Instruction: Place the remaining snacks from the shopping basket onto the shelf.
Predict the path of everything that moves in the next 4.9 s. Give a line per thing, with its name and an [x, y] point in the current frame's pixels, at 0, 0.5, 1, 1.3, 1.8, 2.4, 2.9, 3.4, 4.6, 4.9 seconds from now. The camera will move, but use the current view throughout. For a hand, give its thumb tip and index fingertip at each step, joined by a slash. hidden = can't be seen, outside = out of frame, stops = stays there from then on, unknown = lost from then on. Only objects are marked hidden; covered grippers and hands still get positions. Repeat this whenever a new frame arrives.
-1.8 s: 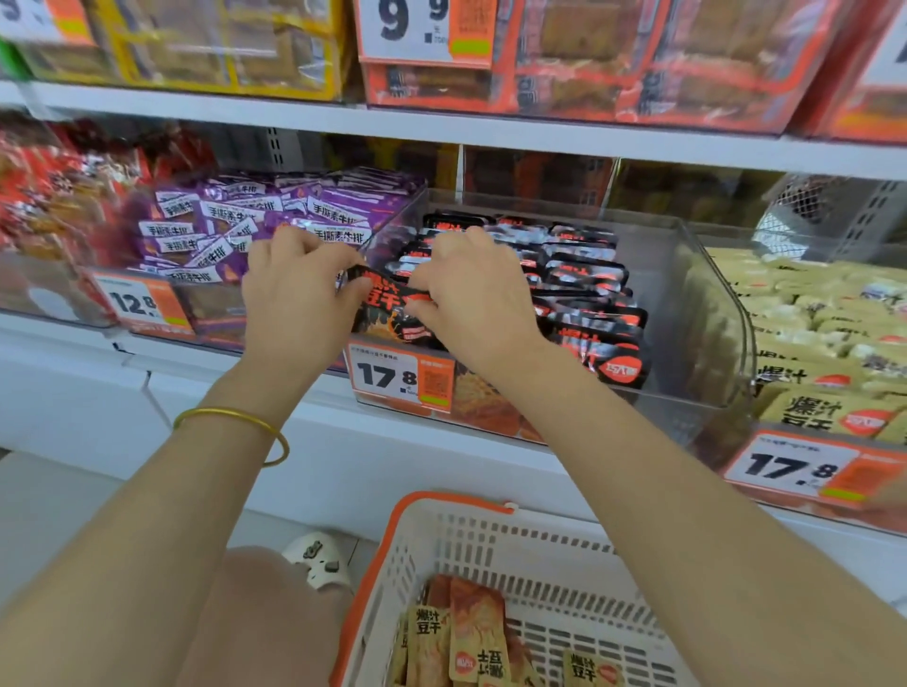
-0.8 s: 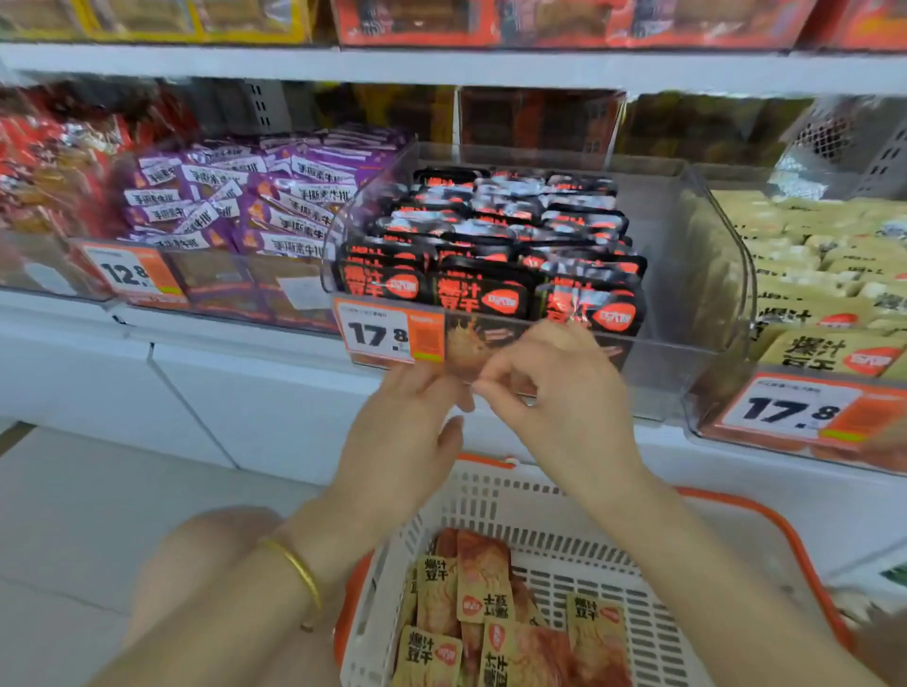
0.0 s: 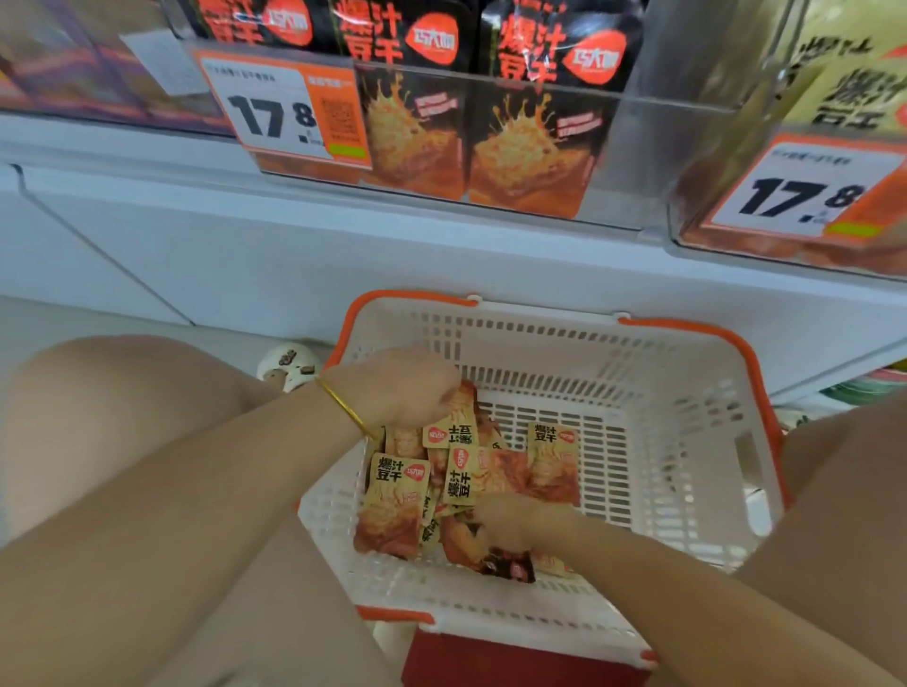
black dried tofu snack packet: [496, 558] [488, 401] [398, 98] outside [410, 28] [417, 88] [402, 88] stops
yellow dried tofu snack packet: [482, 476] [482, 476] [482, 476] [482, 476] [482, 476] [482, 476] [482, 476] [534, 434] outside outside
left hand: [452, 397]/[444, 397] [462, 376]/[457, 372] [366, 86]/[389, 51] outside outside [350, 7]/outside [504, 377]/[488, 380] [527, 385]/[514, 378] outside outside
right hand: [476, 531]/[496, 545] [503, 355]/[497, 355] [402, 17]/outside outside outside [434, 2]/outside [533, 444]/[534, 426] [543, 445]/[559, 438] outside outside

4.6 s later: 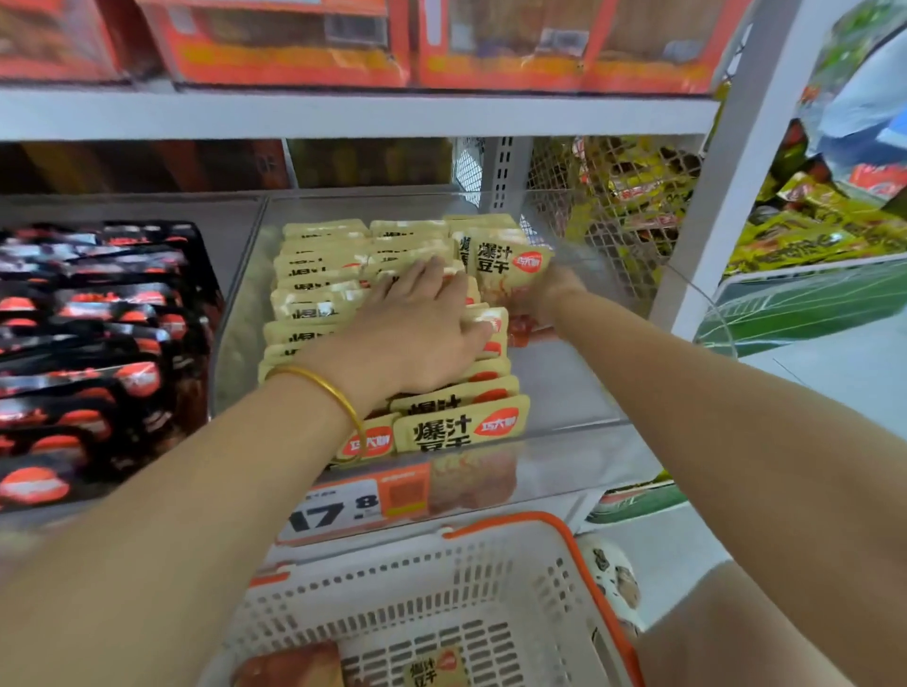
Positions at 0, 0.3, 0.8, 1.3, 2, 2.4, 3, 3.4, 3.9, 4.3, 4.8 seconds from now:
yellow dried tofu snack packet: hidden hidden hidden outside outside outside [610, 261] [509, 287] [494, 286] [494, 295] [494, 295]
left hand: [486, 315]/[465, 260] [485, 315]/[464, 260] [466, 321]/[461, 276] outside/[317, 667] outside [386, 678]/[385, 669] [491, 267]/[479, 240] [489, 320]/[474, 290] [481, 323]/[462, 298] [433, 570]/[456, 534] [366, 656]/[381, 642]
right hand: [489, 308]/[508, 304] [502, 286]/[517, 295] [548, 283]/[560, 284] outside/[384, 673] [359, 685]/outside [403, 609]/[404, 658] [592, 279]/[611, 247] [510, 299]/[528, 283] [500, 309]/[509, 311] [502, 515]/[507, 507] outside/[469, 660]

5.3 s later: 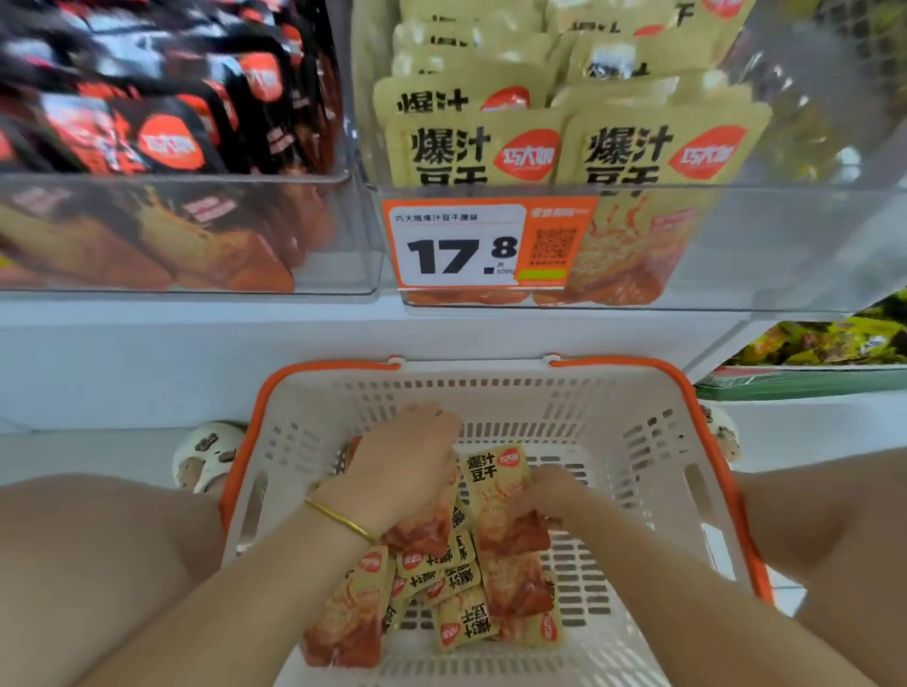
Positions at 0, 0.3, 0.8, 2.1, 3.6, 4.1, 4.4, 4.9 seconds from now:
yellow dried tofu snack packet: [503, 499] [588, 437] outside [714, 22] [714, 22] hidden hidden hidden
yellow dried tofu snack packet: [514, 581] [514, 581] [514, 581] [514, 581] [869, 288] [709, 88] [683, 65] [746, 23]
left hand: [455, 439]/[459, 427] [551, 366]/[555, 321] outside [446, 445]/[457, 450] [799, 123]/[802, 133] [689, 32]/[650, 24] [684, 34]/[650, 16] outside
right hand: [506, 519]/[511, 503] [591, 447]/[553, 417] [765, 49]/[784, 22] [499, 472]/[507, 473] [832, 266]/[794, 244] [695, 88]/[712, 72] [691, 68]/[713, 52] outside

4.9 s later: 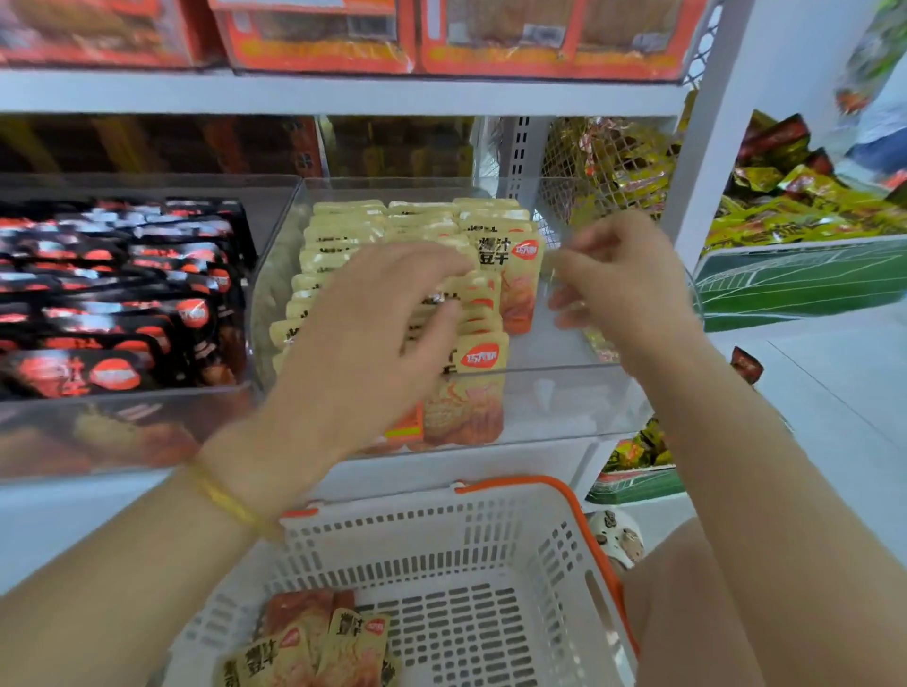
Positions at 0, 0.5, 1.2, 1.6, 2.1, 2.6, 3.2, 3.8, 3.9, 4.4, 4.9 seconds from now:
yellow dried tofu snack packet: outside outside outside [444, 675] [633, 279] [515, 279] stops
yellow dried tofu snack packet: hidden hidden hidden [352, 656] [352, 656] [352, 656] [352, 656] [353, 654] [352, 666] [363, 626] [543, 470]
left hand: [457, 297]/[473, 263] [346, 632]/[352, 630] [397, 644]/[407, 619] [428, 621]/[423, 618] [513, 276]/[515, 273] [477, 279]/[463, 277] [458, 400]/[469, 377] [303, 597]/[300, 604] [298, 603]/[294, 610] [356, 594]/[352, 606] [481, 432]/[478, 443]
right hand: [559, 258]/[576, 250] outside outside [447, 600]/[441, 581] [588, 306]/[604, 278] [514, 277]/[530, 285] [563, 284]/[587, 260] outside/[348, 626] outside/[345, 645] [376, 659]/[331, 611] [556, 491]/[549, 468]

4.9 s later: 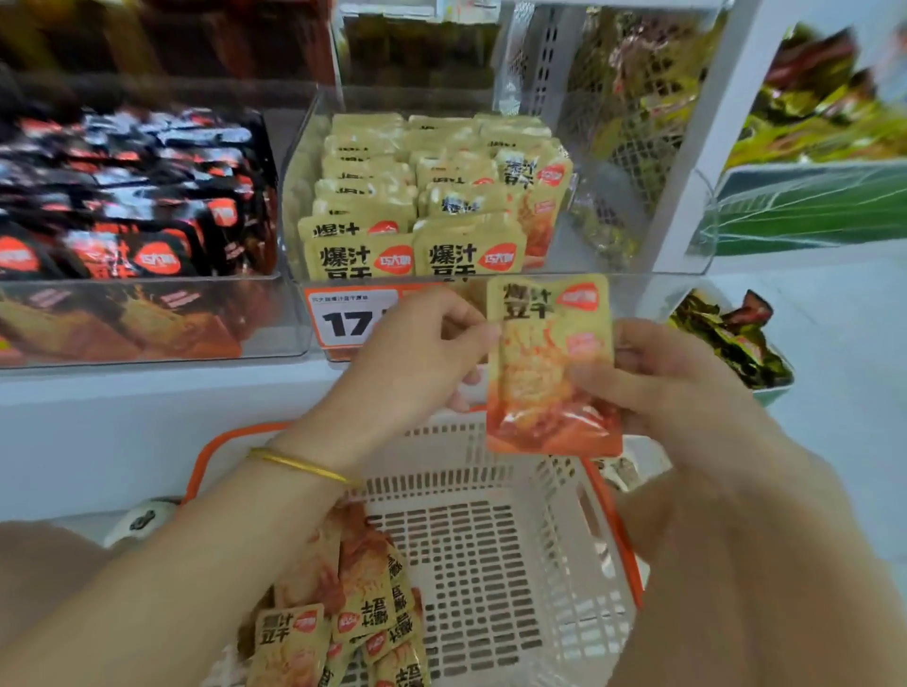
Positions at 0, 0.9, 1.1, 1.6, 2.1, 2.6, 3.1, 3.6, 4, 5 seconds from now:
yellow dried tofu snack packet: [551, 364] [524, 211] [525, 208] [527, 195] [527, 195] [527, 195] [527, 195] [527, 195] hidden hidden
yellow dried tofu snack packet: hidden hidden hidden hidden hidden [356, 552] [408, 485] [619, 207] [537, 217] [537, 202]
left hand: [497, 321]/[493, 332] [488, 185]/[476, 199] [487, 187]/[474, 201] [429, 335]/[448, 325] [322, 500]/[315, 509] [335, 516]/[336, 525] [415, 502]/[417, 485] [482, 208]/[488, 198] [502, 189]/[486, 195] [326, 469]/[337, 474]
right hand: [563, 374]/[558, 353] [525, 229]/[548, 205] unknown

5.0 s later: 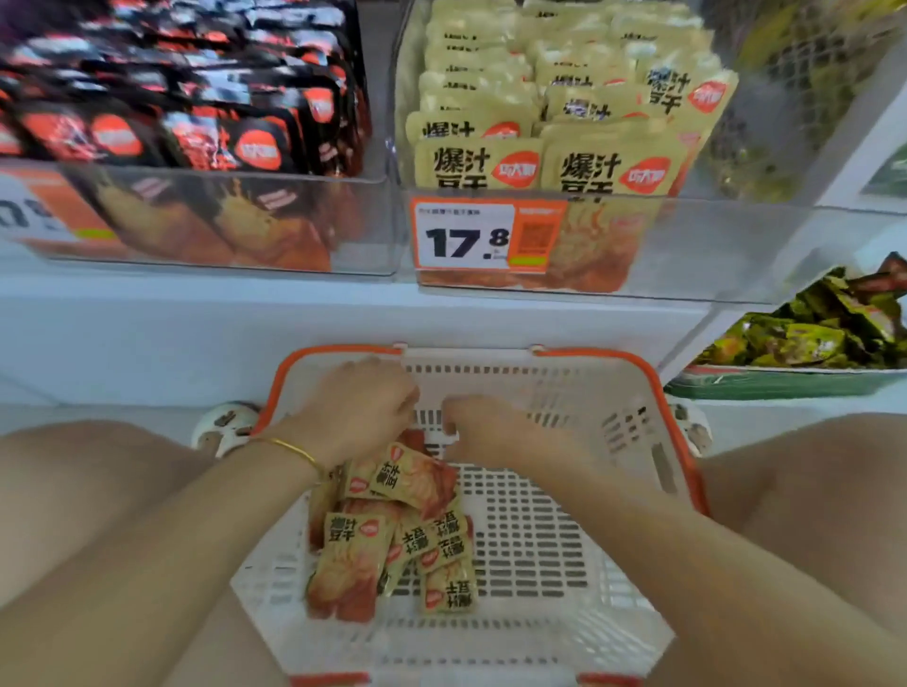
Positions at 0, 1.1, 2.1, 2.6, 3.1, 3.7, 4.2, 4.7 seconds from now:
yellow dried tofu snack packet: [404, 477] [491, 447] [661, 147] [683, 118] stops
yellow dried tofu snack packet: hidden [379, 461] [379, 461] [379, 461] [379, 461] [386, 471] [503, 389] [775, 92]
left hand: [402, 398]/[412, 404] [471, 388]/[467, 389] [639, 104]/[614, 83] [580, 112]/[611, 92] [365, 390]/[371, 385] [365, 419]/[368, 425] [518, 387]/[505, 377] [670, 77]/[658, 38]
right hand: [449, 445]/[451, 429] [483, 449]/[494, 406] [658, 153]/[670, 143] [746, 99]/[794, 79] [397, 471]/[376, 439] [420, 467]/[408, 447] [574, 311]/[528, 380] [766, 127]/[792, 90]

